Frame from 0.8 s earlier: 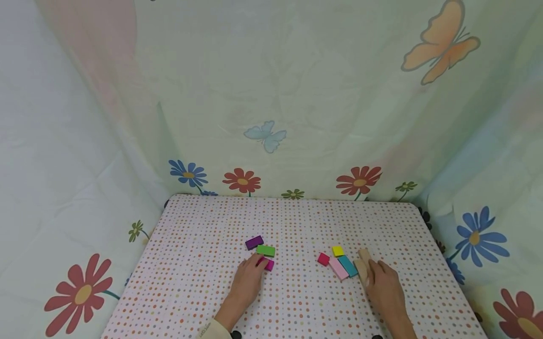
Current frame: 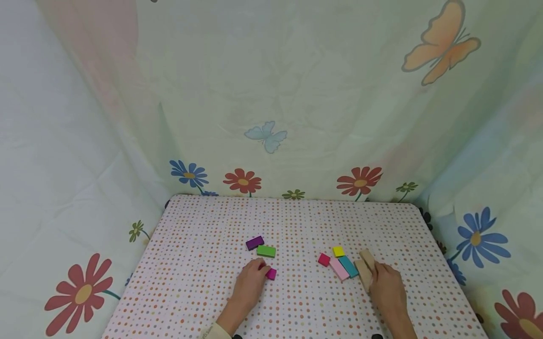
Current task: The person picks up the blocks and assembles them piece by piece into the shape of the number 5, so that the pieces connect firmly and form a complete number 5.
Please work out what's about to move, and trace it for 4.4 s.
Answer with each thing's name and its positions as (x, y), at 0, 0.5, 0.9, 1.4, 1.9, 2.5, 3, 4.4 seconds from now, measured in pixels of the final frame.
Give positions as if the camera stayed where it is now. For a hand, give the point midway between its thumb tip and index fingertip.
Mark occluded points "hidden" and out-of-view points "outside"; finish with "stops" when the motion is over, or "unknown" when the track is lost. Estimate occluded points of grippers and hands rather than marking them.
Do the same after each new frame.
magenta rectangular block: (268, 272) (270, 272) (271, 272) (277, 271) (276, 273) (276, 277) (283, 280) (283, 265)
long plain wooden block: (370, 263) (370, 262) (370, 261) (323, 268) (311, 281) (311, 281) (304, 274) (302, 262)
left hand: (280, 271) (281, 271) (283, 271) (290, 272) (288, 275) (290, 277) (297, 281) (295, 269)
right hand: (389, 267) (389, 269) (387, 266) (341, 273) (327, 285) (329, 288) (323, 278) (323, 265)

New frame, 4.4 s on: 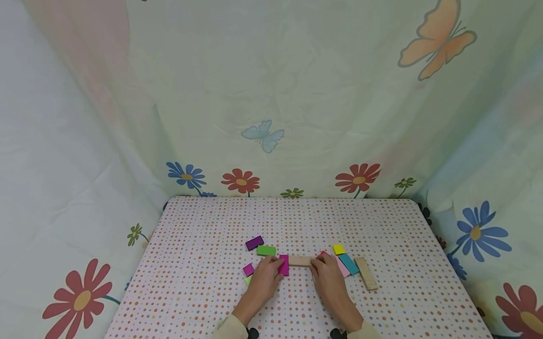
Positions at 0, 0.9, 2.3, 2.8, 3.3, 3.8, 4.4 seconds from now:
green rectangular block: (266, 250) (266, 250) (268, 254) (269, 261) (278, 294) (280, 298) (280, 299)
long plain wooden block: (367, 273) (367, 273) (365, 271) (362, 270) (320, 282) (315, 285) (313, 285)
left hand: (295, 268) (291, 260) (281, 256) (282, 263) (292, 297) (295, 301) (292, 305)
right hand: (323, 264) (338, 260) (375, 273) (374, 271) (331, 284) (326, 290) (330, 290)

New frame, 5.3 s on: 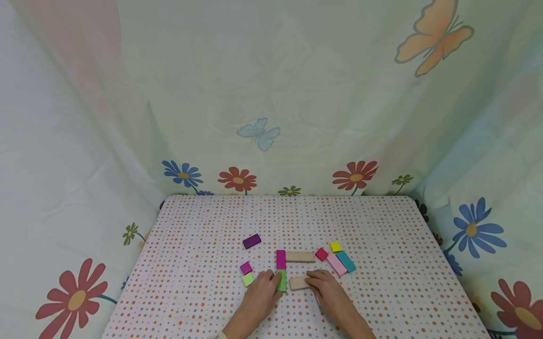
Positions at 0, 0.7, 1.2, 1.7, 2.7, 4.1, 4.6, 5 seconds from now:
left hand: (293, 284) (293, 283) (296, 277) (304, 272) (312, 279) unknown
right hand: (318, 284) (316, 284) (317, 280) (329, 257) (332, 255) stops

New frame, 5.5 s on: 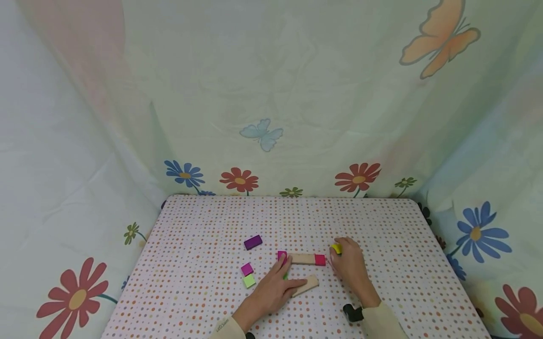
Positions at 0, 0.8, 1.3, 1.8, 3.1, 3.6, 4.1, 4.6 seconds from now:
yellow square block: (337, 249) (336, 248) (332, 261) (327, 272) (324, 274) stops
right hand: (346, 244) (346, 246) (341, 259) (337, 271) (337, 273) (334, 276) (346, 261) (354, 260)

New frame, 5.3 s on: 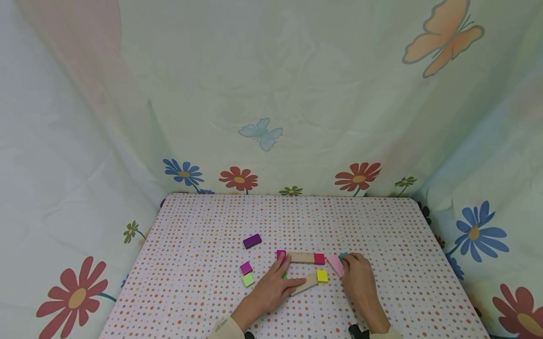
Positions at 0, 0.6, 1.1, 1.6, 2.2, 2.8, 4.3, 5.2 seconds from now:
teal rectangular block: (345, 258) (348, 261) (353, 266) (341, 294) (335, 304) (335, 305) (326, 294) (326, 295)
right hand: (357, 259) (361, 259) (364, 263) (351, 291) (344, 302) (339, 313) (332, 302) (354, 264)

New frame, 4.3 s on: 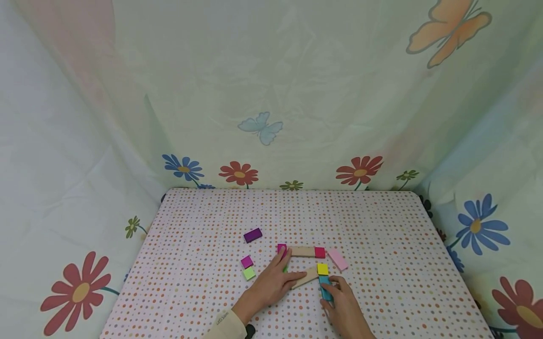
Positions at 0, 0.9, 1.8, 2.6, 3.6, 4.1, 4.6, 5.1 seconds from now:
light pink rectangular block: (338, 260) (337, 259) (338, 259) (312, 296) (304, 306) stops
right hand: (332, 296) (354, 258) (351, 256) (321, 298) (330, 276) stops

